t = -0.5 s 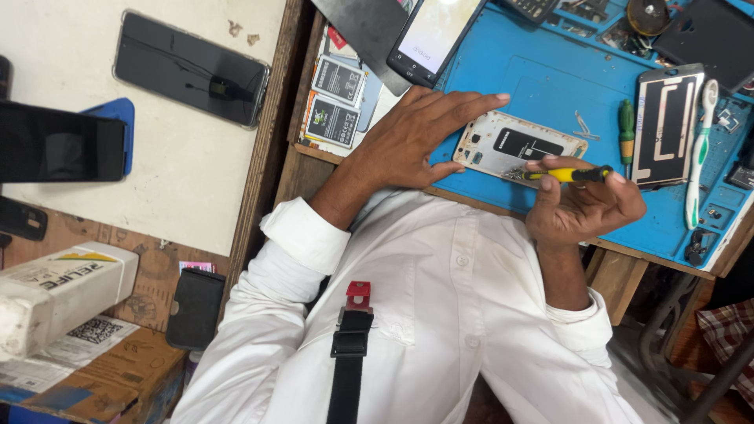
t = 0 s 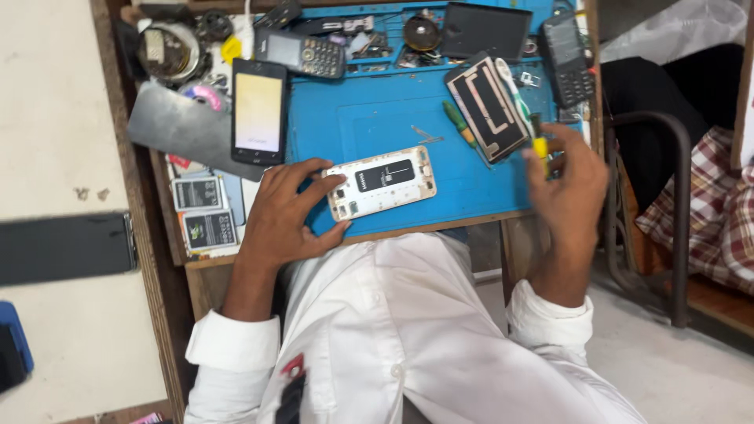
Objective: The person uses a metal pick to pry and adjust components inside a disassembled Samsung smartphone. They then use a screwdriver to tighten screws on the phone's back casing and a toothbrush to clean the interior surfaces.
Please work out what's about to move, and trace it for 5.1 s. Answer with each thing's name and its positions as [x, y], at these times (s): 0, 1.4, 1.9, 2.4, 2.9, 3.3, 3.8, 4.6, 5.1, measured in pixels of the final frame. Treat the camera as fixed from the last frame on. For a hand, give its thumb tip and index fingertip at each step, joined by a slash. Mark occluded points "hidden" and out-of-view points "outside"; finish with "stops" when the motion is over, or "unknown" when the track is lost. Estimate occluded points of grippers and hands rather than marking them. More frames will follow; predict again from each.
white disassembled Samsung phone: [379, 183] [384, 198] [376, 190] [377, 187] [368, 183] [362, 186] [364, 185] [363, 178] [359, 177]
white and green toothbrush: [518, 104] [518, 104] [519, 128] [537, 120] [407, 184] [422, 165] [402, 183] [429, 188] [428, 213]
left hand: [342, 224]/[339, 180] [347, 238]/[341, 189] [354, 250]/[336, 179] [355, 240]/[337, 178] [355, 237]/[329, 166] [357, 244]/[321, 160] [355, 244]/[323, 161] [354, 233]/[325, 173] [351, 230]/[321, 172]
right hand: [525, 152]/[545, 132] [533, 155]/[543, 147] [529, 160]/[540, 152] [556, 149]/[559, 146] [433, 213]/[423, 194] [435, 198]/[426, 183] [418, 204]/[412, 200] [440, 220]/[443, 219] [449, 232]/[450, 234]

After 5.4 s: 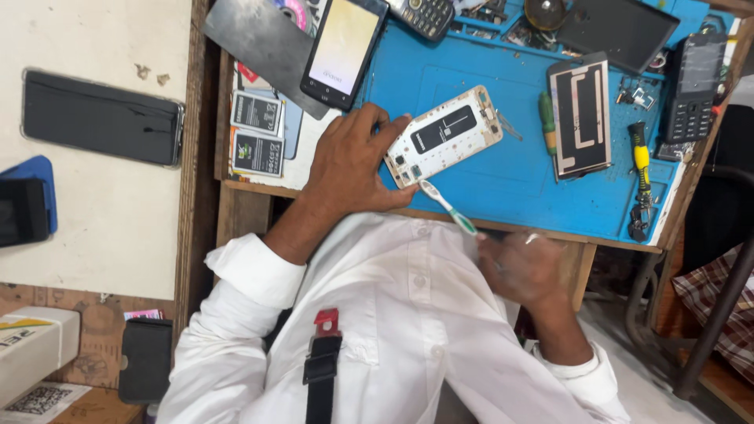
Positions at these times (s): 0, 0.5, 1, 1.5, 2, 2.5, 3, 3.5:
white and green toothbrush: [462, 220] [514, 161] [507, 133] [430, 180] [455, 200] [491, 181] [489, 189] [521, 126]
left hand: [413, 186]/[405, 118] [406, 195]/[408, 124] [405, 192]/[410, 118] [410, 180]/[400, 90] [407, 200]/[415, 119] [410, 197]/[415, 120] [407, 186]/[413, 119] [405, 143]/[391, 112]
right hand: [495, 237]/[496, 231] [524, 190]/[526, 179] [516, 173]/[520, 160] [444, 210]/[442, 201] [480, 223]/[476, 214] [492, 220]/[496, 212] [510, 216]/[513, 205] [504, 182]/[528, 147]

